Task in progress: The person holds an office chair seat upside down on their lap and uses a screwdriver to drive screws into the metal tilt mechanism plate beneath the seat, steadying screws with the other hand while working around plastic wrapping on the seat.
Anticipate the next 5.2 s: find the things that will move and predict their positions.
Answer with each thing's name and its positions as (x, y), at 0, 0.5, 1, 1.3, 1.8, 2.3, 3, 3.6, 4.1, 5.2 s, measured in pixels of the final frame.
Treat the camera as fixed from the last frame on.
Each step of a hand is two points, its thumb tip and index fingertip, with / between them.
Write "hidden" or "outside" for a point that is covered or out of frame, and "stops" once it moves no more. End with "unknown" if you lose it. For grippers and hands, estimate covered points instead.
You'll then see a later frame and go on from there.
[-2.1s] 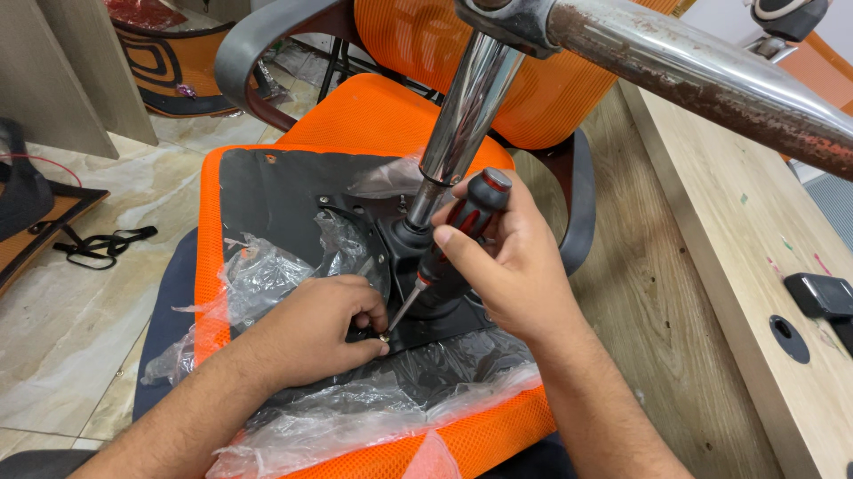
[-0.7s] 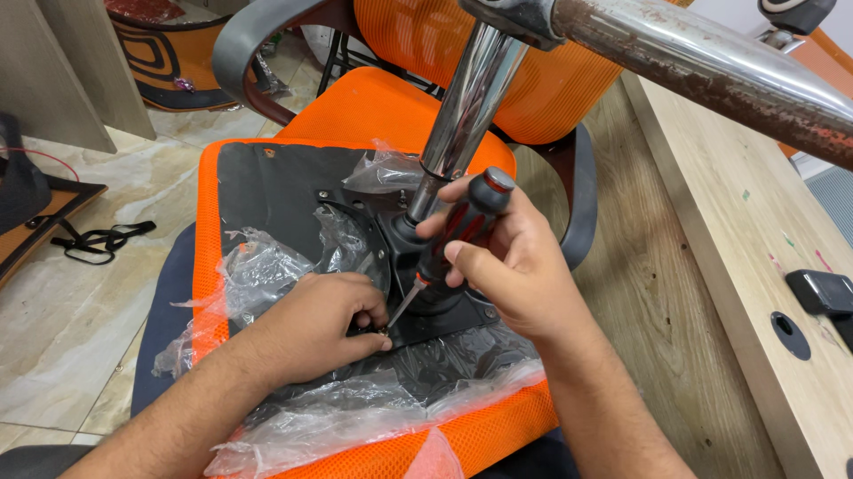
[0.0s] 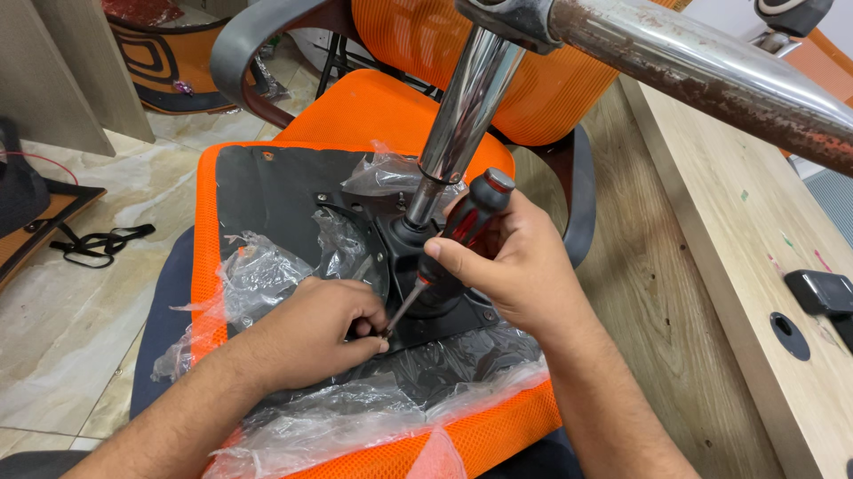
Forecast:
red and black screwdriver: (457, 238) (452, 235) (454, 238) (454, 240) (445, 229) (450, 236) (447, 231) (441, 240) (440, 232) (456, 238)
right hand: (434, 246)/(448, 209) (439, 252)/(445, 211) (443, 249)/(442, 204) (456, 256)/(446, 200) (435, 244)/(441, 201) (444, 255)/(433, 203) (419, 250)/(432, 228) (422, 264)/(423, 225) (437, 256)/(428, 202) (421, 240)/(447, 211)

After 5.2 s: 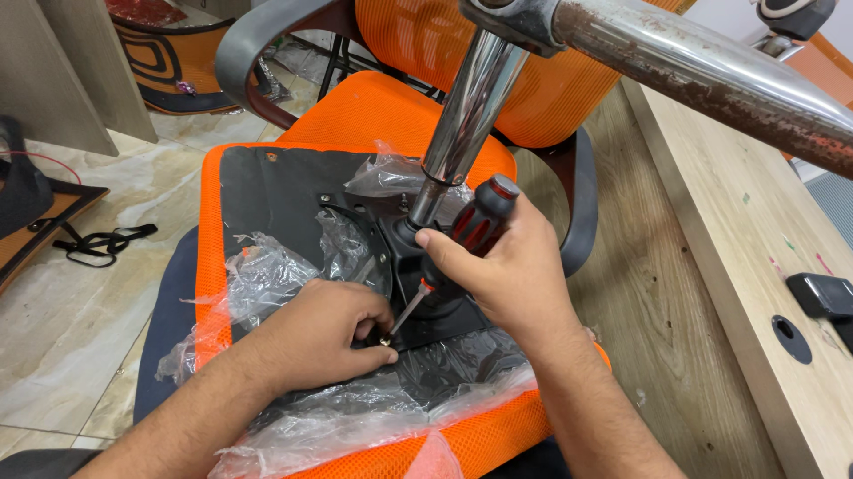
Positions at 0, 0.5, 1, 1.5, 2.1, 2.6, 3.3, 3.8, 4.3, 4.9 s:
right hand: (427, 244)/(453, 215) (435, 242)/(462, 230) (450, 267)/(453, 240) (444, 276)/(434, 228) (447, 275)/(442, 238) (437, 272)/(447, 238) (445, 273)/(445, 237) (450, 271)/(447, 230) (439, 280)/(439, 245) (441, 258)/(450, 224)

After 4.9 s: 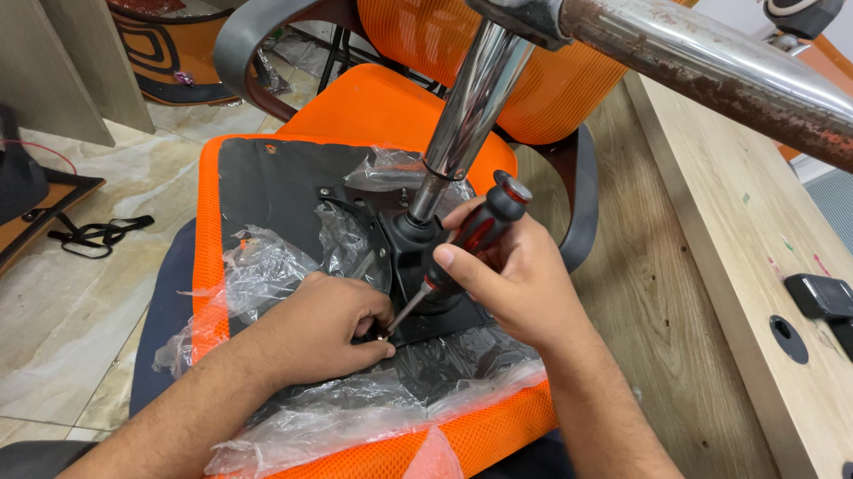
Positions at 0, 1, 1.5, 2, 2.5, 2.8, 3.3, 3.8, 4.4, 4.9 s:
red and black screwdriver: (467, 243) (467, 262) (464, 259) (465, 251) (469, 249) (460, 265) (473, 275) (465, 250) (467, 266) (473, 269)
right hand: (443, 253)/(452, 220) (440, 283)/(447, 245) (435, 272)/(444, 246) (431, 258)/(451, 259) (434, 251)/(455, 251) (454, 293)/(449, 262) (456, 304)/(446, 267) (450, 275)/(448, 237) (447, 295)/(441, 246) (451, 295)/(440, 249)

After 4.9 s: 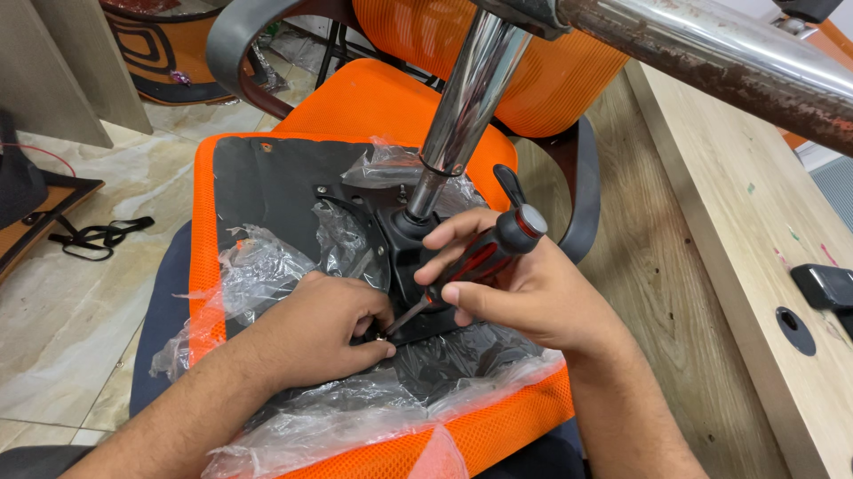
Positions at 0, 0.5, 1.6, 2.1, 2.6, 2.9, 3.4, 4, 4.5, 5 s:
red and black screwdriver: (472, 265) (460, 250) (460, 254) (440, 240) (442, 245) (445, 245) (447, 244) (436, 238) stops
right hand: (449, 292)/(438, 245) (441, 268)/(449, 221) (443, 286)/(440, 234) (415, 285)/(429, 246) (409, 288)/(424, 259) (426, 289)/(414, 244) (436, 286)/(421, 249) (431, 281)/(418, 250) (431, 289)/(418, 244) (432, 286)/(422, 242)

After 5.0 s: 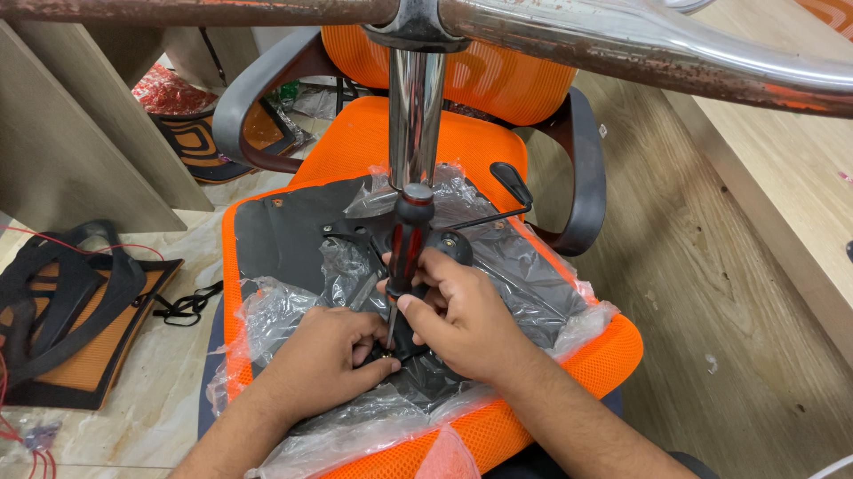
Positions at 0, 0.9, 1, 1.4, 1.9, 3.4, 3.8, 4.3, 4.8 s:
red and black screwdriver: (404, 255) (418, 268) (417, 260) (423, 270) (413, 271) (398, 269) (399, 280) (396, 264) (397, 266)
right hand: (402, 303)/(393, 263) (387, 312)/(408, 284) (393, 312)/(401, 277) (388, 312)/(397, 278) (398, 322)/(394, 286) (373, 314)/(387, 283) (375, 320)/(394, 288) (372, 308)/(384, 283) (372, 309)/(390, 275)

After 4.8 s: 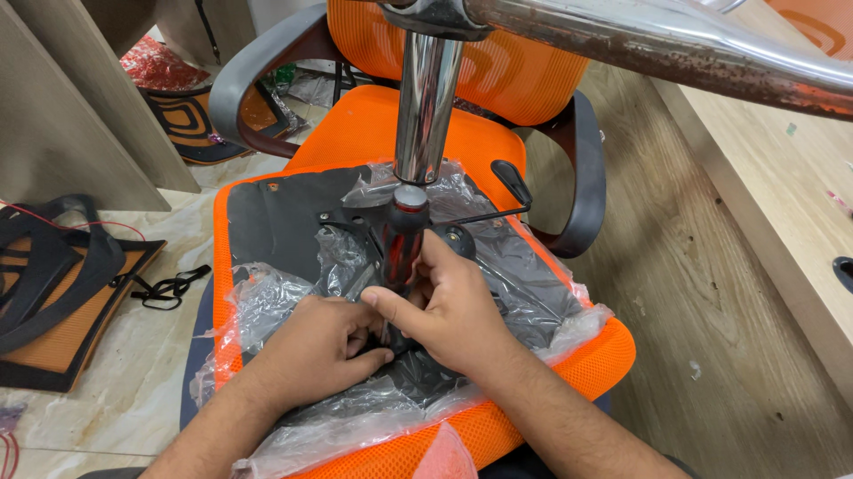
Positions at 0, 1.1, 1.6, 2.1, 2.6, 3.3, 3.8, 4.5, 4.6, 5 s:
red and black screwdriver: (399, 255) (402, 255) (405, 250) (407, 252) (410, 253) (403, 257) (406, 251) (412, 252) (421, 260) (409, 253)
right hand: (372, 297)/(391, 264) (368, 291)/(391, 261) (371, 290)/(393, 256) (374, 288)/(399, 253) (376, 287)/(397, 261) (405, 297)/(389, 254) (393, 289)/(389, 247) (382, 290)/(399, 272) (376, 281)/(392, 268) (376, 292)/(396, 260)

